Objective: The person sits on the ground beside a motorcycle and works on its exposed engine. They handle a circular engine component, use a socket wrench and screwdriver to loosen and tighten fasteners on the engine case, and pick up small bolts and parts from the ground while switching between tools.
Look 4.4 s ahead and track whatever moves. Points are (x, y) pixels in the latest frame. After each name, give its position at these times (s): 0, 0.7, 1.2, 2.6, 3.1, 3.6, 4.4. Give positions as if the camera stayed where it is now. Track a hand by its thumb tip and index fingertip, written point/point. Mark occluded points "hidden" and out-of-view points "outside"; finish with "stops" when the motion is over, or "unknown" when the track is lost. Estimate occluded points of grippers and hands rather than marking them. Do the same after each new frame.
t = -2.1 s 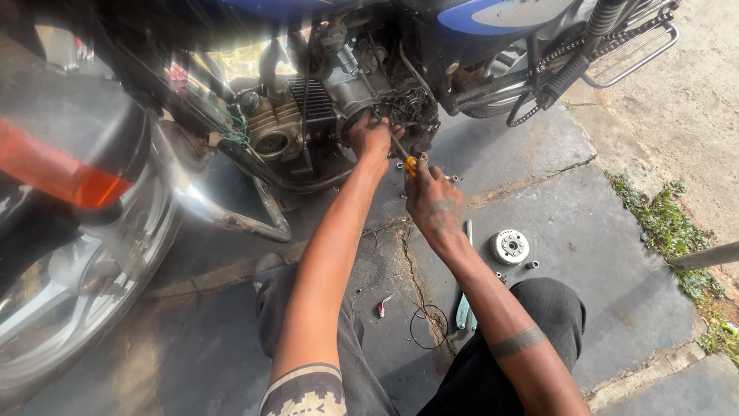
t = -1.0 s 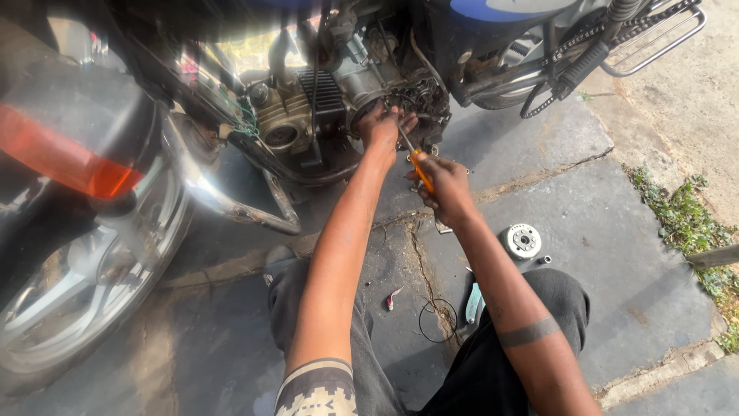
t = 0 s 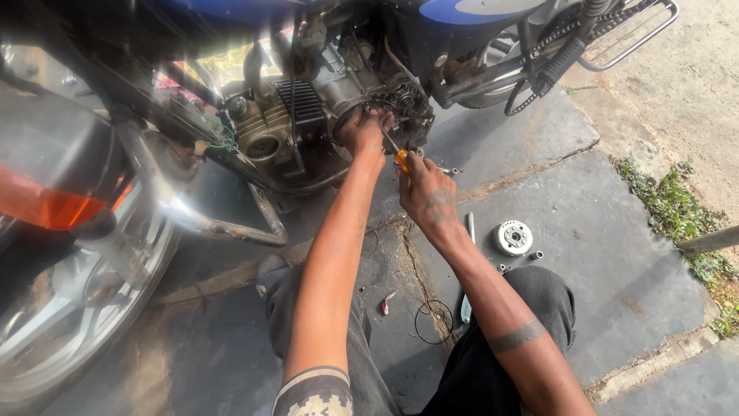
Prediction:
orange-handled screwdriver: (398, 154) (398, 157) (399, 156) (401, 160) (399, 163) (401, 166) (430, 252)
left hand: (375, 113)/(365, 105) (369, 116)/(363, 104) (371, 116)/(367, 109) (375, 116)/(367, 102) (371, 119)/(368, 110) (373, 119)/(363, 107) (428, 184)/(421, 168)
right hand: (401, 172)/(410, 154) (398, 166)/(411, 153) (404, 174)/(408, 153) (410, 160)/(400, 176) (410, 163)/(396, 173) (395, 180)/(405, 150) (424, 266)/(428, 251)

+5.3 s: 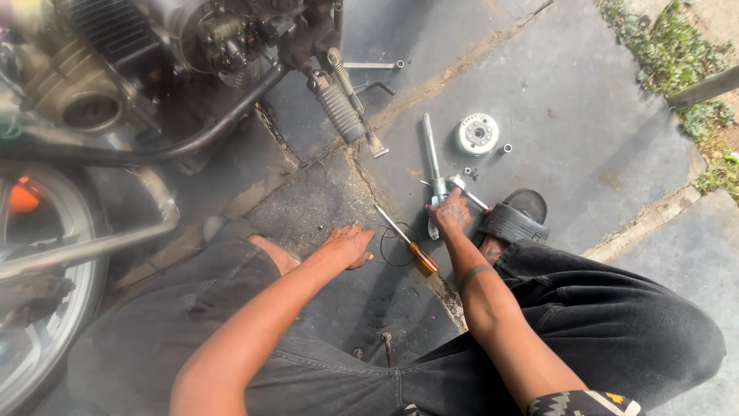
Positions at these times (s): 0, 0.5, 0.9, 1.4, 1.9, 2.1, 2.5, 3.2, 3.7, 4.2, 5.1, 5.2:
orange-handled screwdriver: (409, 243) (409, 243) (393, 237) (423, 242) (345, 38) (352, 41) (339, 51) (348, 100) (279, 111) (264, 151) (212, 124) (203, 140)
left hand: (371, 256)/(370, 234) (368, 255)/(371, 232) (395, 247)/(393, 242) (436, 250)/(440, 250) (371, 28)/(391, 8) (386, 30)/(377, 31) (370, 44)/(356, 58) (381, 113)/(359, 112) (282, 144)/(298, 125) (253, 170)/(251, 149) (114, 49)/(177, 82) (133, 83)/(189, 118)
right hand: (425, 207)/(452, 195) (439, 209)/(451, 200) (455, 203)/(459, 195) (455, 215)/(464, 208) (451, 212)/(462, 206) (451, 210)/(462, 206) (454, 215)/(460, 207) (431, 167)/(443, 159) (288, 156)/(307, 118) (283, 172)/(263, 160) (266, 187)/(260, 144) (257, 198)/(250, 162)

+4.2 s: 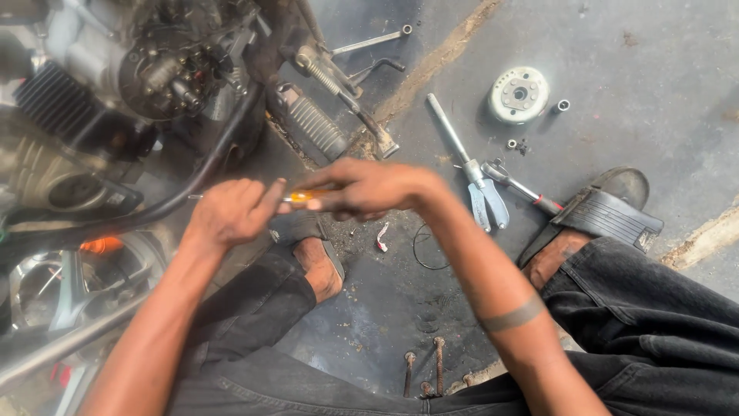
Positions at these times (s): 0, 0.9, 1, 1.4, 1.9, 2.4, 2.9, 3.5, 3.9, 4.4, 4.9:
orange-handled screwdriver: (283, 199) (221, 209) (218, 225) (276, 218) (294, 128) (263, 120) (266, 127) (260, 133) (249, 106) (268, 145) (269, 147)
left hand: (286, 202)/(278, 183) (110, 165)/(176, 171) (137, 189)/(200, 199) (230, 181)/(268, 200) (280, 99)/(269, 83) (246, 85)/(238, 68) (246, 86)/(245, 68) (239, 89)/(252, 81) (234, 84)/(243, 76) (259, 109)/(254, 89) (258, 112)/(249, 88)
right hand: (309, 210)/(293, 191) (291, 242)/(274, 200) (285, 255)/(271, 218) (304, 240)/(305, 222) (300, 155)/(296, 138) (281, 132)/(263, 136) (280, 138)/(270, 131) (273, 141)/(261, 139) (268, 114)/(255, 114) (276, 165)/(273, 149) (275, 162)/(266, 162)

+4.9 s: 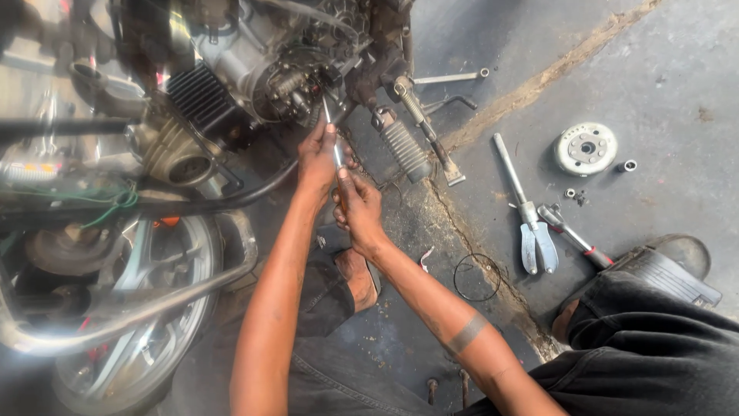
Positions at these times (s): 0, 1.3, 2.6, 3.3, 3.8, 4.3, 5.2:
orange-handled screwdriver: (339, 159) (385, 133) (346, 123) (324, 148) (345, 128) (351, 95) (370, 99)
left hand: (334, 128)/(329, 106) (403, 99)/(397, 84) (343, 117)/(348, 112) (319, 133)/(324, 121) (340, 117)/(335, 108) (349, 100)/(354, 94) (316, 116)/(314, 112)
right hand: (342, 173)/(332, 172) (374, 201)/(362, 185) (360, 144)/(362, 115) (309, 171)/(323, 139) (350, 147)/(348, 118) (358, 114)/(356, 88) (411, 105)/(420, 80)

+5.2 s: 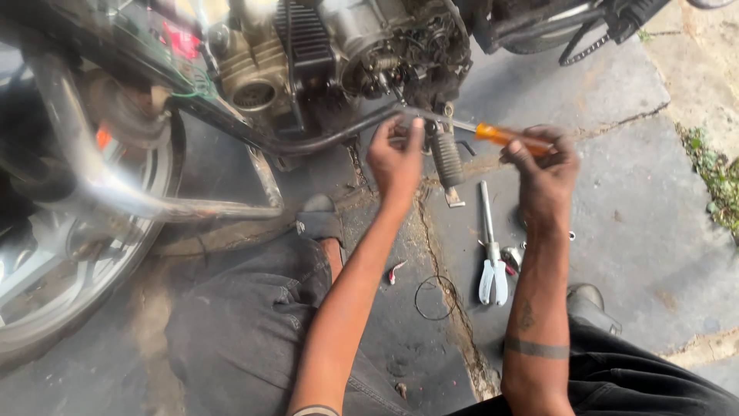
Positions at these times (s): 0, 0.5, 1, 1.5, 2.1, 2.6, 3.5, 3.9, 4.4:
orange-handled screwdriver: (473, 128) (479, 50) (489, 47) (489, 49) (482, 64) (477, 60) (467, 52) stops
ratchet wrench with red and black handle: (533, 279) (533, 279) (533, 279) (533, 279) (533, 279) (533, 279) (522, 281) (542, 258) (610, 100)
left hand: (418, 122)/(412, 118) (496, 50)/(512, 19) (499, 45)/(516, 18) (504, 46)/(519, 19) (518, 47)/(510, 46) unknown
right hand: (508, 145)/(519, 132) (519, 54)/(539, 31) (522, 48)/(544, 23) (522, 49)/(544, 23) (520, 80)/(556, 40) (524, 252)/(527, 251) (515, 283)/(522, 275) (537, 238)/(537, 242) (585, 100)/(595, 70)

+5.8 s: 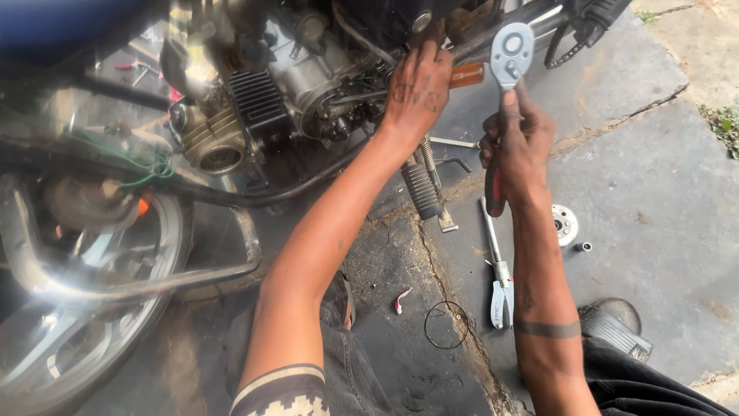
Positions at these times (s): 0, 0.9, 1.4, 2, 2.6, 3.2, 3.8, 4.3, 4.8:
orange-handled screwdriver: (410, 88) (410, 90) (482, 282) (403, 326) (430, 326) (463, 307) (483, 254) (492, 238) (523, 236)
ratchet wrench with red and black handle: (503, 121) (473, 153) (436, 268) (398, 383) stops
left hand: (434, 67)/(439, 63) (434, 68)/(436, 64) (485, 274)/(498, 260) (423, 356)/(412, 349) (432, 402)/(416, 393) outside/(425, 369) (462, 273)/(472, 273) (470, 237)/(486, 264) (508, 253)/(503, 260)
right hand: (514, 95)/(503, 92) (479, 129)/(469, 118) (442, 252)/(452, 259) (371, 266)/(362, 283) (421, 217)/(408, 225) (516, 208)/(484, 206) (540, 175)/(511, 178) (551, 165)/(508, 165) (583, 169)/(557, 181)

